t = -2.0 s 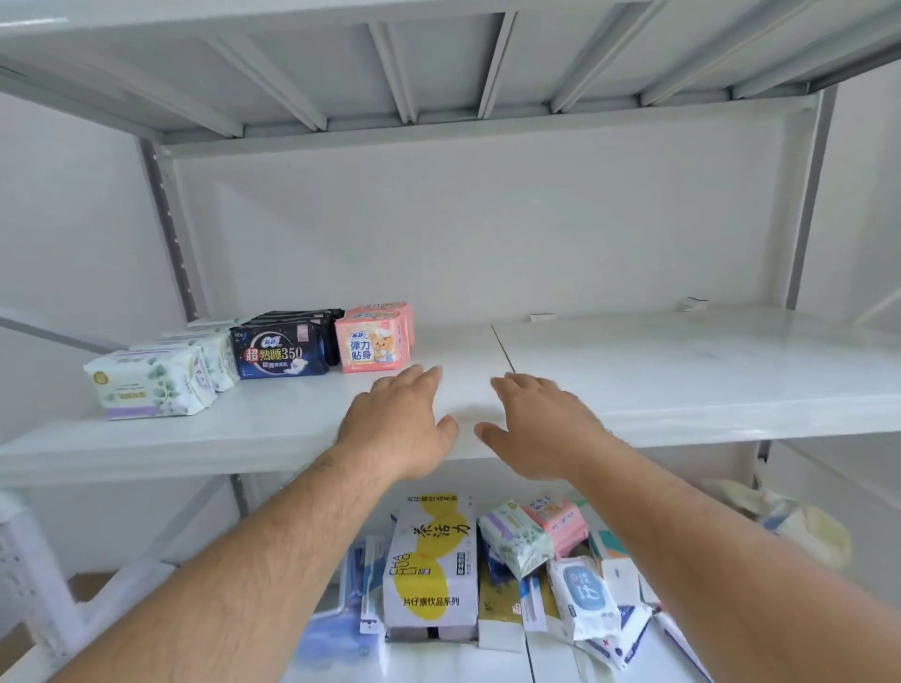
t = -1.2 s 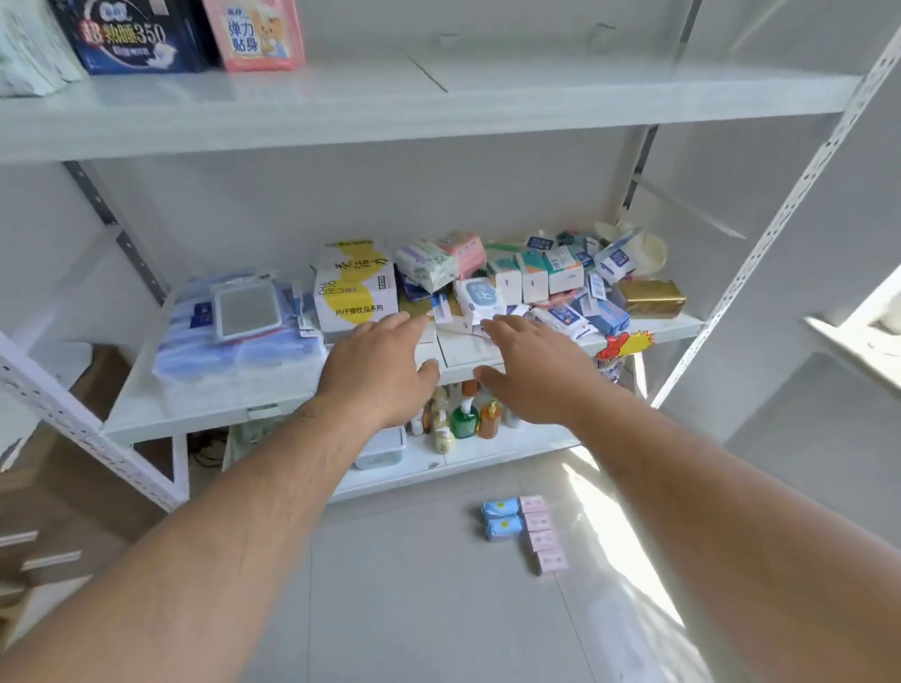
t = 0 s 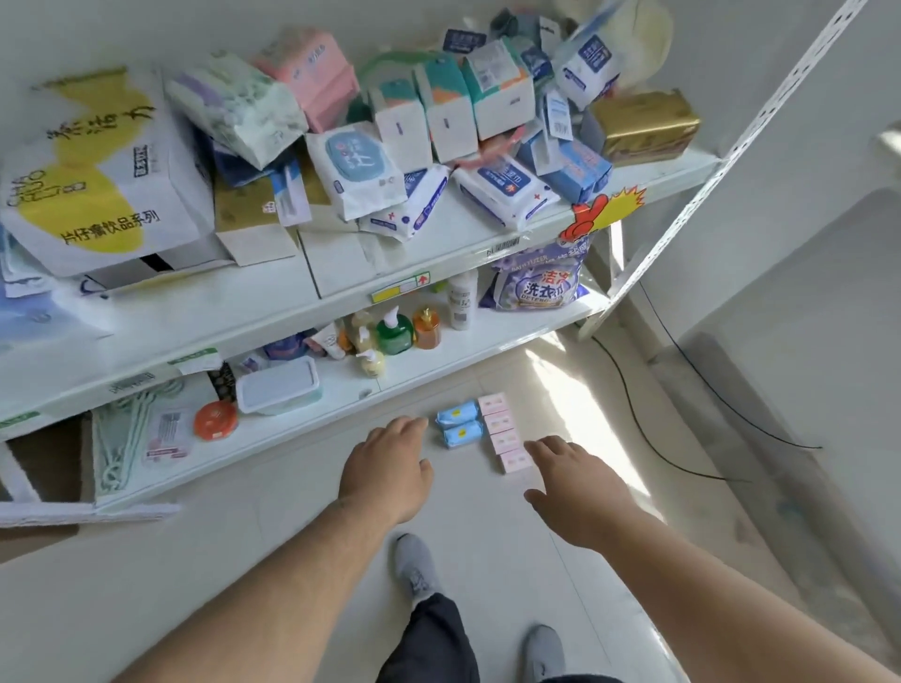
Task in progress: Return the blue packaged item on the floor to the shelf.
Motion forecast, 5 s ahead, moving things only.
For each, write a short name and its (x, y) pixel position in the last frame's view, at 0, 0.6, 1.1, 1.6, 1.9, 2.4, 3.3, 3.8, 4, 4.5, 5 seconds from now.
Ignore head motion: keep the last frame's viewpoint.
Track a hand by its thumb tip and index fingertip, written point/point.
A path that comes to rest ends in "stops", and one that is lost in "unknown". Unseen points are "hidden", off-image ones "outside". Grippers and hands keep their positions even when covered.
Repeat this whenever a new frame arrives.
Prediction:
blue sanitary pad pack: (456, 415) (456, 415) (456, 415) (460, 414) (458, 411) (453, 390) outside hidden hidden hidden hidden
blue sanitary pad pack: (462, 434) (462, 434) (462, 434) (459, 437) (457, 437) (477, 418) (399, 518) hidden hidden hidden hidden
left hand: (426, 453)/(423, 412) (435, 422)/(429, 401) (442, 418)/(441, 400) (447, 419)/(449, 411) (444, 416)/(443, 411) (434, 398)/(434, 394) outside unknown
right hand: (526, 485)/(527, 438) (493, 444)/(497, 425) (478, 440)/(474, 425) (480, 438)/(471, 429) (478, 436)/(469, 426) (498, 415)/(490, 408) (494, 488)/(467, 413) unknown

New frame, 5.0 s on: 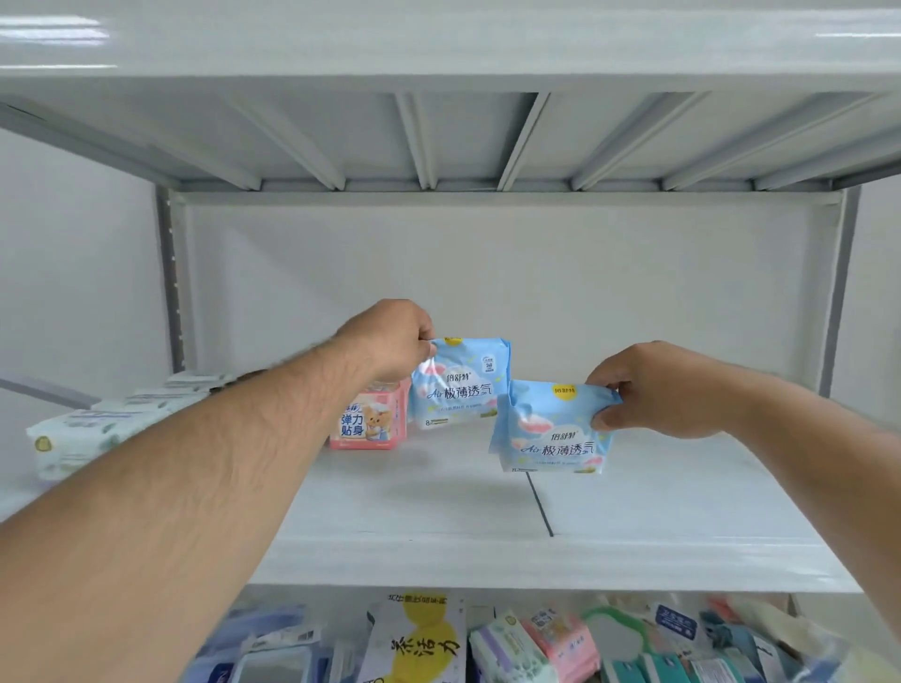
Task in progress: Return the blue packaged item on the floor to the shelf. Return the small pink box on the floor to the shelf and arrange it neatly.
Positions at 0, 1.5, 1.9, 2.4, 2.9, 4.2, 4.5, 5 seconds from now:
blue sanitary pad pack: (555, 427) (451, 408) stops
left hand: (428, 346)/(421, 354) (426, 371)/(436, 371) (420, 372)/(438, 376) (443, 369)/(443, 347) (516, 473)/(491, 423) unknown
right hand: (597, 420)/(593, 413) (473, 391)/(470, 373) (474, 392)/(474, 374) (482, 395)/(496, 374) (539, 484)/(560, 453) unknown

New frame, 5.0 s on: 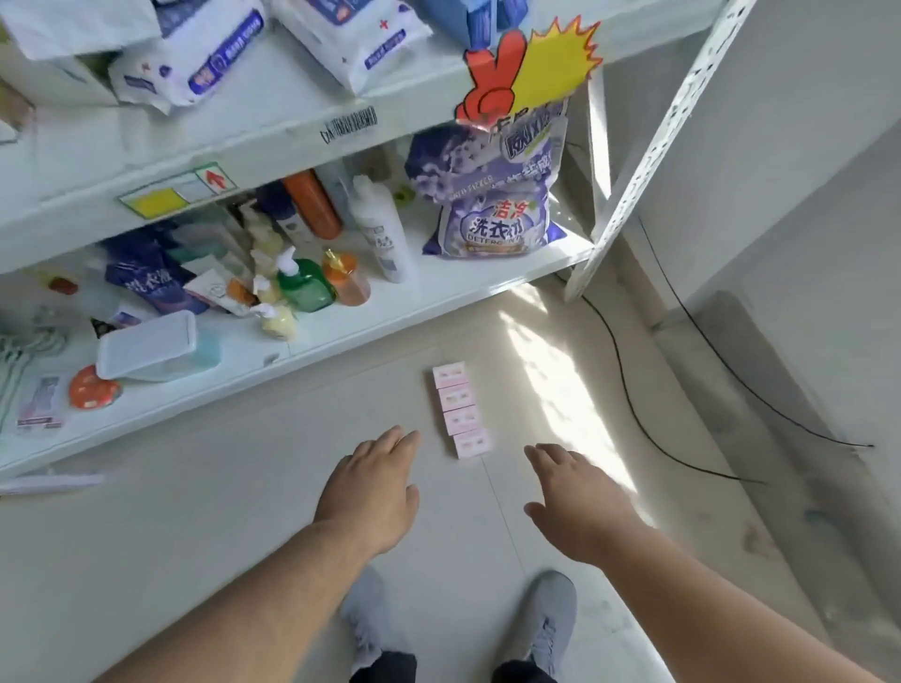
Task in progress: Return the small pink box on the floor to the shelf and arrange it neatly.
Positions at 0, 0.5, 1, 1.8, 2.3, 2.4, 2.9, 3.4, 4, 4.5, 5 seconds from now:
small pink box: (462, 420) (462, 420) (462, 420) (463, 423) (452, 429) (449, 430) (379, 400) hidden hidden hidden hidden
small pink box: (472, 444) (472, 444) (469, 445) (471, 452) (467, 455) (467, 460) (481, 413) hidden hidden hidden hidden
left hand: (414, 476)/(416, 420) (433, 445)/(437, 417) (446, 434)/(447, 412) (451, 436)/(448, 415) (439, 442)/(439, 420) (436, 444)/(435, 420) (356, 437)/(356, 400) unknown
right hand: (527, 495)/(528, 438) (490, 467)/(489, 435) (485, 452)/(484, 428) (495, 452)/(483, 436) (489, 458)/(480, 443) (489, 463)/(480, 446) (509, 429)/(494, 383) unknown

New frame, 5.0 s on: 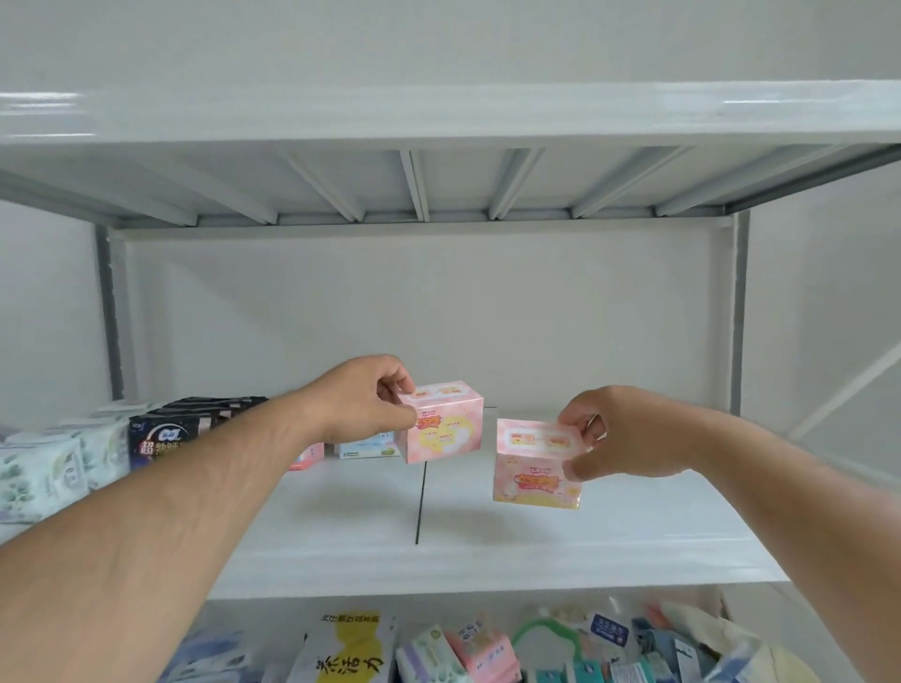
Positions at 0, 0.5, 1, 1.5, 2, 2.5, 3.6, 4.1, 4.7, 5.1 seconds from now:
small pink box: (442, 421) (454, 402) (446, 414) (443, 411) (443, 407) (447, 406) hidden hidden hidden hidden
small pink box: (539, 462) (523, 426) (490, 427) (455, 434) (446, 435) (445, 433) (450, 445) (450, 445) (450, 445) hidden
left hand: (410, 420)/(412, 397) (434, 393)/(439, 376) (431, 406)/(433, 394) (428, 413)/(435, 406) (428, 405)/(436, 407) (424, 396)/(436, 395) (509, 581)/(489, 502) outside unknown
right hand: (568, 474)/(558, 433) (547, 436)/(542, 407) (507, 430)/(506, 406) (470, 434)/(471, 409) (460, 428)/(461, 413) (463, 427)/(470, 398) (526, 588)/(542, 514) outside unknown

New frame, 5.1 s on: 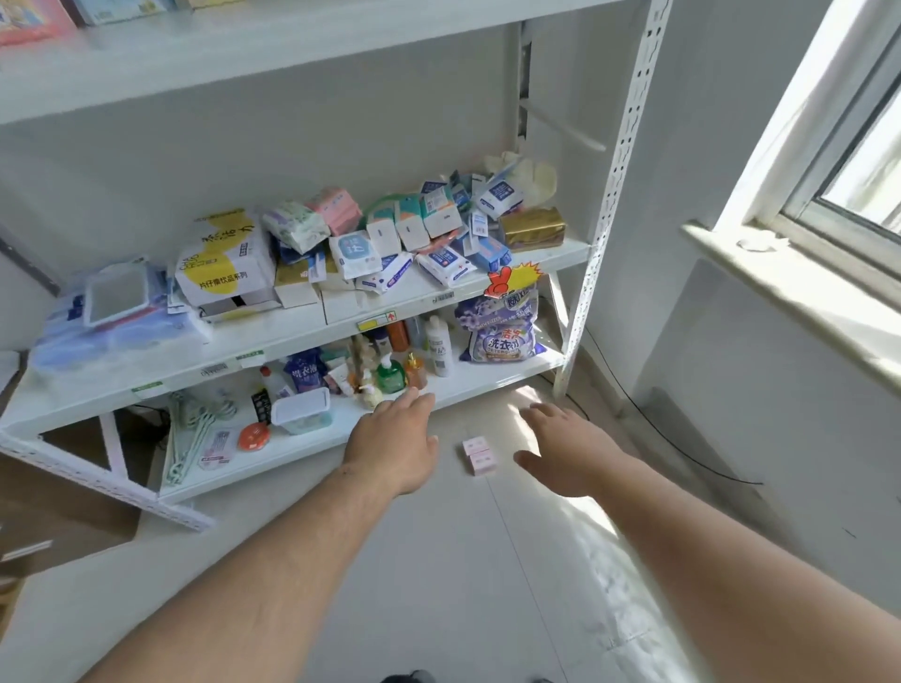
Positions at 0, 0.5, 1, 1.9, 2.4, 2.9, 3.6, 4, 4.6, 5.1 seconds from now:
small pink box: (476, 446) (476, 446) (476, 446) (476, 446) (476, 444) (455, 427) (370, 333) (297, 269) outside outside
small pink box: (481, 462) (481, 462) (481, 462) (481, 462) (482, 462) (485, 449) (447, 332) (419, 251) outside outside
left hand: (436, 428)/(431, 382) (429, 401)/(429, 369) (421, 398)/(422, 379) (462, 455)/(463, 436) (466, 454)/(468, 440) (445, 440)/(446, 421) (356, 353)/(360, 327) (268, 286)/(275, 253) outside outside
right hand: (513, 450)/(522, 409) (509, 430)/(520, 403) (478, 419)/(485, 395) (493, 465)/(489, 446) (494, 465)/(491, 455) (499, 448)/(492, 439) (467, 336)/(463, 318) (452, 257)/(436, 229) outside outside

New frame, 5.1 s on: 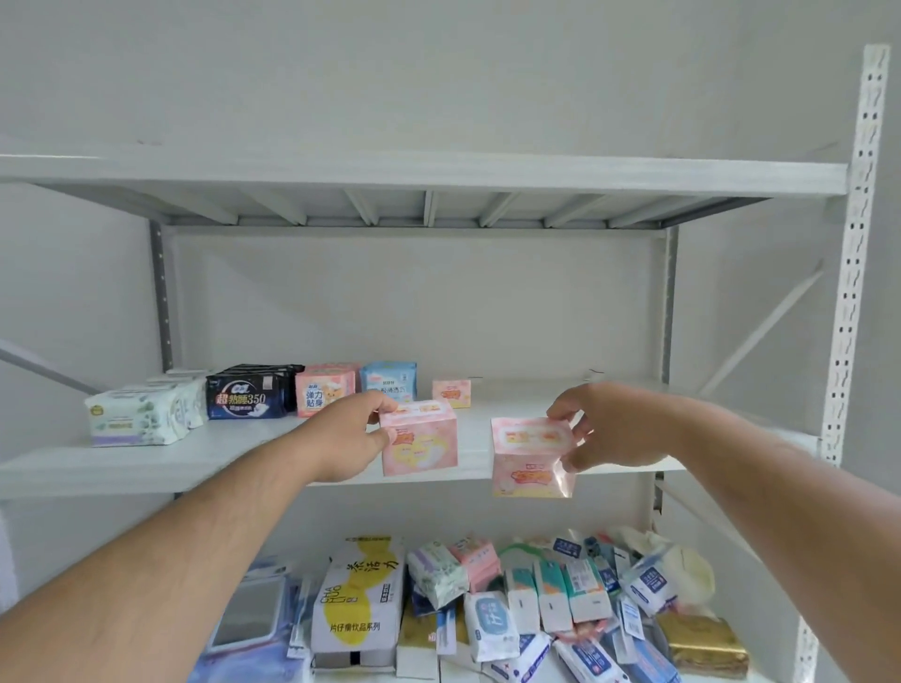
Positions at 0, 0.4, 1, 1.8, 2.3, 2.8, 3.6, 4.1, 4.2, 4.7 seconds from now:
small pink box: (420, 437) (466, 401) (468, 398) (443, 396) (440, 386) (450, 380) stops
small pink box: (532, 456) (539, 410) (531, 398) (473, 391) (465, 404) (458, 409) stops
left hand: (390, 429)/(396, 408) (441, 394)/(445, 382) (447, 392)/(449, 379) (437, 395)/(439, 384) (440, 390)/(439, 380) (441, 382)/(437, 389) (445, 383)/(440, 396) (424, 348)/(451, 372) (430, 351)/(458, 375) (429, 351)/(459, 376)
right hand: (567, 465)/(549, 423) (567, 415)/(554, 384) (552, 399)/(542, 378) (489, 392)/(488, 373) (481, 402)/(479, 382) (471, 404)/(478, 386) (475, 399)/(478, 389) (475, 354)/(461, 375) stops

